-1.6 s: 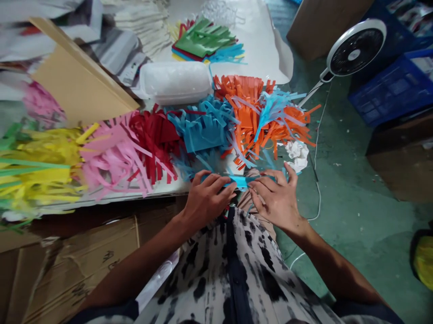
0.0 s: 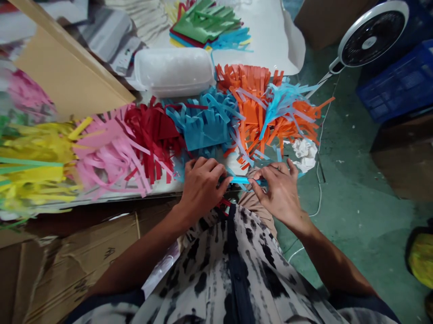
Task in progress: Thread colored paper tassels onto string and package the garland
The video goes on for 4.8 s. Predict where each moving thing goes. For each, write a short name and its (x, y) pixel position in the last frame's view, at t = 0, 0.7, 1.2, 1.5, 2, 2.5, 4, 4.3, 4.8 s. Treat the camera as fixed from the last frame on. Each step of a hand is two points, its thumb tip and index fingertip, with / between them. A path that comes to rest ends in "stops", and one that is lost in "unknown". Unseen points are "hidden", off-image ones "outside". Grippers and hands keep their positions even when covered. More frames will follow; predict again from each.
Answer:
light blue fringed paper tassel: (239, 180) (243, 181) (242, 179) (241, 178) (244, 178) (247, 177) (226, 189) (226, 186) (215, 190)
left hand: (229, 177)/(224, 178) (238, 182)/(236, 183) (234, 175)/(230, 176) (231, 173)/(226, 174) (235, 177)/(241, 175) (237, 177)/(235, 178) (231, 195)/(226, 203) (228, 196)/(226, 200) (217, 177)/(211, 177)
right hand: (252, 180)/(256, 181) (252, 185)/(250, 181) (253, 179)/(254, 179) (254, 177)/(256, 177) (255, 180)/(249, 177) (261, 176)/(256, 175) (243, 181)/(234, 185) (241, 187)/(219, 187) (218, 168)/(197, 146)

